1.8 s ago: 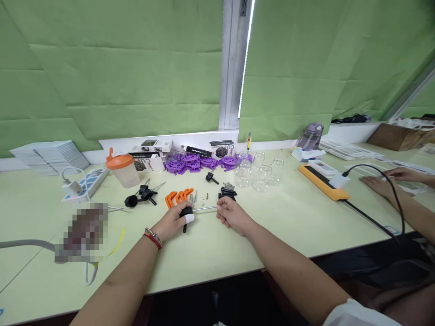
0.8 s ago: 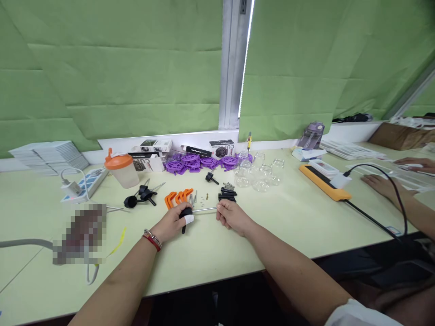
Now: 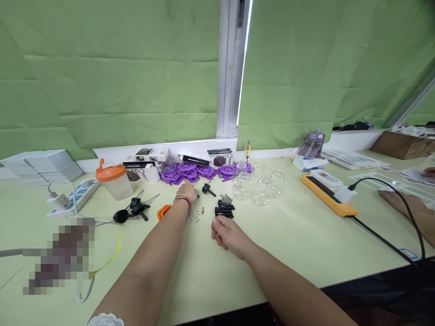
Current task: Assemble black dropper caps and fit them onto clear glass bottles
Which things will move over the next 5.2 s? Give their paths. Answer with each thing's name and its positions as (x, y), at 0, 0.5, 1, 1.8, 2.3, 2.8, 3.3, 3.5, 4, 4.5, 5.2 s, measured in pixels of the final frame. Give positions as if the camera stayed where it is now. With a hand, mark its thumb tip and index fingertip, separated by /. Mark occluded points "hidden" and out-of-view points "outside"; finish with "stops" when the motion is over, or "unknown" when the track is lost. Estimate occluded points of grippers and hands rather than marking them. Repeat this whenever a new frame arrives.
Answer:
black dropper cap with long stem: (141, 208) (141, 209) (141, 210) (148, 197) (176, 237) (178, 239) stops
left hand: (196, 190)/(191, 186) (152, 196)/(145, 192) (141, 208)/(143, 207) (149, 197)/(150, 192) (182, 244)/(188, 233) (183, 241)/(188, 235) stops
right hand: (211, 219)/(214, 230) (211, 221)/(215, 232) (207, 214)/(203, 216) (200, 209)/(198, 212) (215, 230)/(218, 227) (213, 231)/(215, 231) (215, 229)/(215, 232) (215, 228)/(218, 235) (215, 225)/(220, 236) (214, 227)/(214, 226) (214, 223)/(219, 236)

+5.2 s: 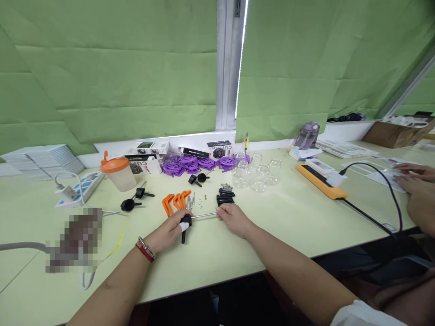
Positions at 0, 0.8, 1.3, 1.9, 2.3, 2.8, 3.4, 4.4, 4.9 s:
black dropper cap with long stem: (186, 219) (186, 219) (186, 219) (186, 220) (186, 219) (186, 219) (186, 219) (186, 219) (168, 180)
left hand: (189, 220)/(194, 219) (188, 221)/(194, 219) (188, 221)/(193, 219) (188, 221)/(193, 218) (187, 221)/(193, 219) (189, 220)/(194, 218) (189, 220)/(194, 218) (187, 222)/(194, 218) (168, 183)/(172, 179)

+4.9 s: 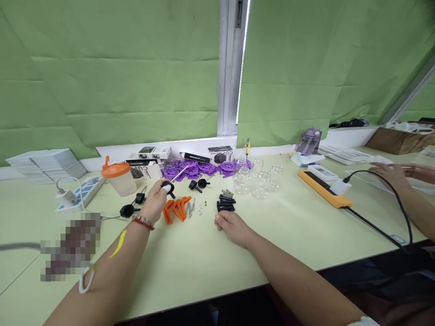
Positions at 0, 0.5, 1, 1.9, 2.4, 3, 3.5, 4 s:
black dropper cap with long stem: (168, 187) (181, 187) stops
black dropper cap with long stem: (140, 198) (140, 198) (140, 198) (160, 188) (176, 231) (176, 232) (179, 233) (182, 233)
left hand: (168, 189)/(173, 184) (185, 182)/(182, 181) (172, 182)/(164, 180) (167, 187)/(165, 183) (184, 238)/(186, 235) (184, 240)/(187, 233) (188, 242)/(187, 238) (191, 241)/(191, 237)
right hand: (216, 215)/(217, 226) (217, 215)/(218, 227) (217, 216)/(218, 228) (216, 212)/(212, 212) (207, 206)/(206, 208) (212, 207)/(208, 211) (216, 221)/(215, 221) (214, 227)/(215, 224)

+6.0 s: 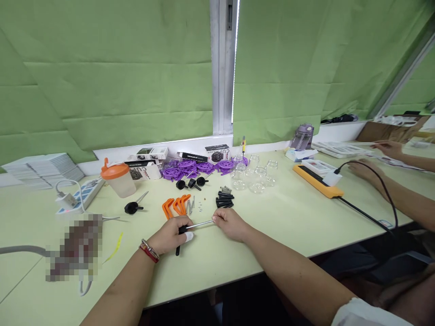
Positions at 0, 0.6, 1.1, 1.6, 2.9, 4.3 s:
left hand: (192, 235)/(192, 233) (194, 227)/(192, 220) (195, 229)/(190, 225) stops
right hand: (213, 218)/(218, 225) (215, 214)/(217, 220) (213, 215)/(216, 220) (213, 217)/(214, 217) stops

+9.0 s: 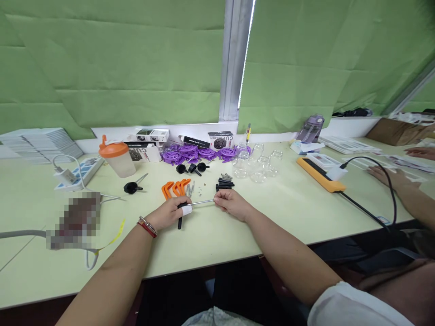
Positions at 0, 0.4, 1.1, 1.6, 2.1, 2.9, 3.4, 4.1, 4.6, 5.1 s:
black dropper cap with long stem: (184, 206) (184, 205) (183, 205) (184, 206) (183, 206) (154, 160) (167, 171) stops
black dropper cap with long stem: (131, 187) (131, 187) (131, 187) (131, 187) (131, 187) (131, 187) (131, 187) (129, 185) (134, 182) (148, 172)
left hand: (193, 208)/(191, 210) (193, 207)/(192, 209) (192, 207)/(192, 209) (192, 207)/(192, 209) (192, 207)/(192, 209) (162, 163)/(154, 158) (171, 171)/(164, 169) (149, 185)/(137, 182) (148, 186)/(137, 181) (162, 183)/(154, 170)
right hand: (212, 200)/(217, 202) (212, 201)/(216, 201) (212, 197)/(216, 203) (212, 201)/(215, 204) (212, 201)/(216, 206) (214, 191)/(212, 203) (213, 192)/(212, 205) (211, 199)/(211, 205) (207, 185)/(205, 188) (208, 184)/(204, 187)

